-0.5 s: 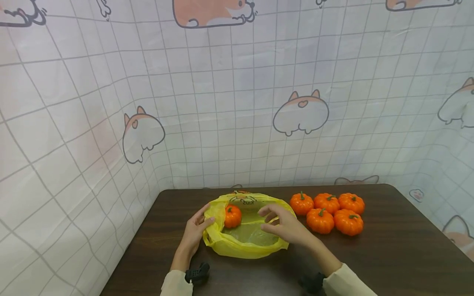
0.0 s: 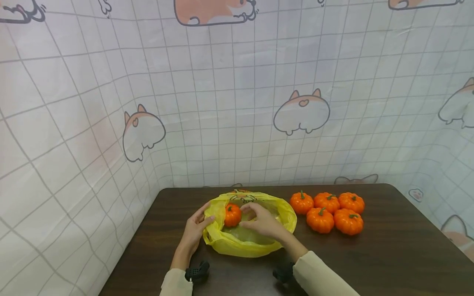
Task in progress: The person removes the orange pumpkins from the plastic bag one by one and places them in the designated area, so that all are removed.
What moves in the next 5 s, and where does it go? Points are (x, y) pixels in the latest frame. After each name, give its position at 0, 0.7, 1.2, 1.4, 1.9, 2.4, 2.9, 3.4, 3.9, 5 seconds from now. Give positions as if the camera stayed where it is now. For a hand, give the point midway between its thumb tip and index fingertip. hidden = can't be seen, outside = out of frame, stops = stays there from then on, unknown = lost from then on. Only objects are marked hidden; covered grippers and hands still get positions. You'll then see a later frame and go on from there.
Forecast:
small orange pumpkin: (232, 215) (232, 215) (233, 216) (233, 216) (236, 219) (239, 219) (245, 219) (250, 220) (254, 222) (284, 223)
right hand: (239, 214) (232, 210) (231, 211) (232, 212) (236, 214) (241, 215) (248, 215) (252, 216) (256, 218) (285, 218)

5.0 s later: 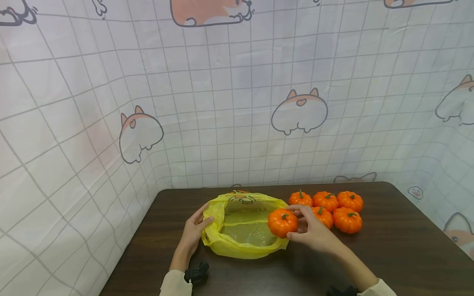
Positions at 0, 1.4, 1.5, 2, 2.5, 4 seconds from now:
small orange pumpkin: (283, 223) (327, 234) (330, 235) (336, 237) (340, 239) (339, 241)
right hand: (284, 218) (328, 229) (330, 230) (336, 233) (340, 234) (340, 237)

